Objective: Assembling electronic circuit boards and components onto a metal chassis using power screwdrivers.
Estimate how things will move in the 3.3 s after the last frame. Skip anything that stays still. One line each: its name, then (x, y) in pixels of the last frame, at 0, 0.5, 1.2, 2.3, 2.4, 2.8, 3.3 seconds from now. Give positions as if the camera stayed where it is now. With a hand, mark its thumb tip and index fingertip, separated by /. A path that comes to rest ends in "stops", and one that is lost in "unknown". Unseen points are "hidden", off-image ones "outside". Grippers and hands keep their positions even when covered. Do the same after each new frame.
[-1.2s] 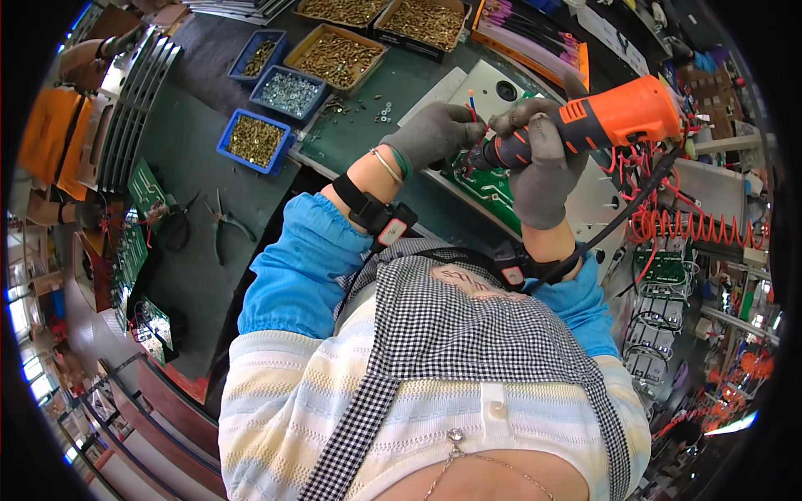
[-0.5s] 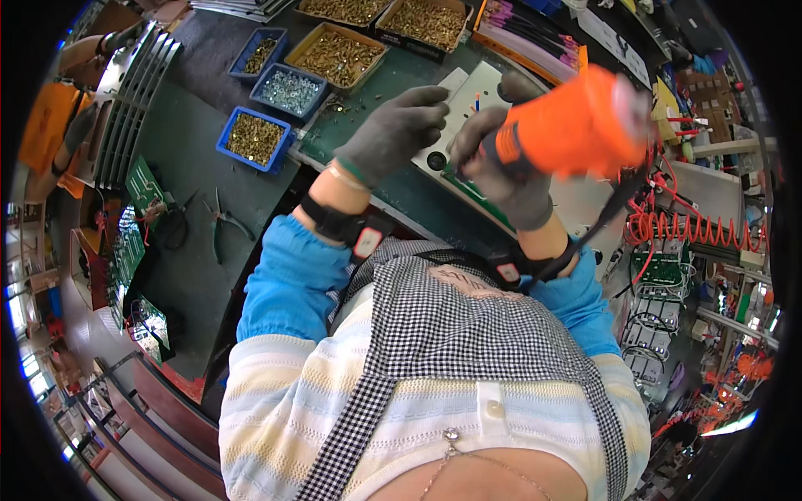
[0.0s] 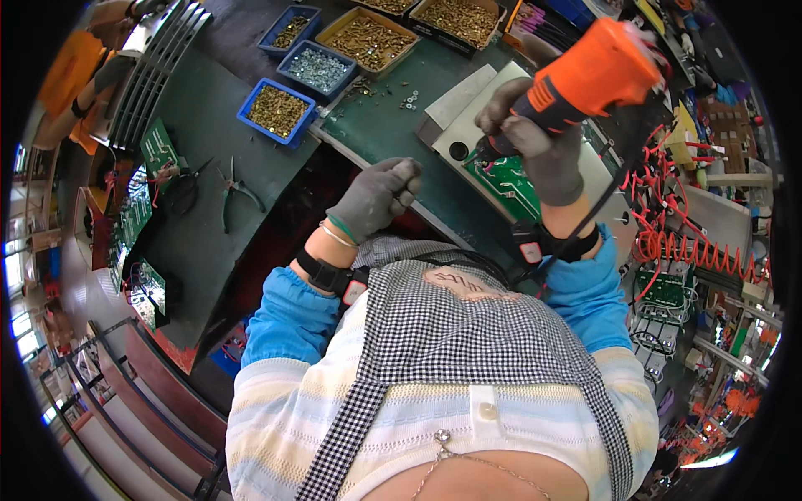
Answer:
orange and black power screwdriver: (570, 88) (669, 215) (677, 232) (661, 202) (651, 197) (636, 124) (691, 203)
left hand: (405, 162)/(417, 168) (482, 185)/(495, 177) (504, 191)/(508, 186) (496, 191)/(503, 184) (489, 190)/(501, 186) (493, 193)/(492, 200) (497, 199)/(504, 192)
right hand: (512, 121)/(523, 46) (666, 218)/(676, 155) (674, 229)/(650, 196) (644, 178)/(671, 169) (631, 171)/(662, 163) (593, 121)/(603, 118) (681, 201)/(669, 155)

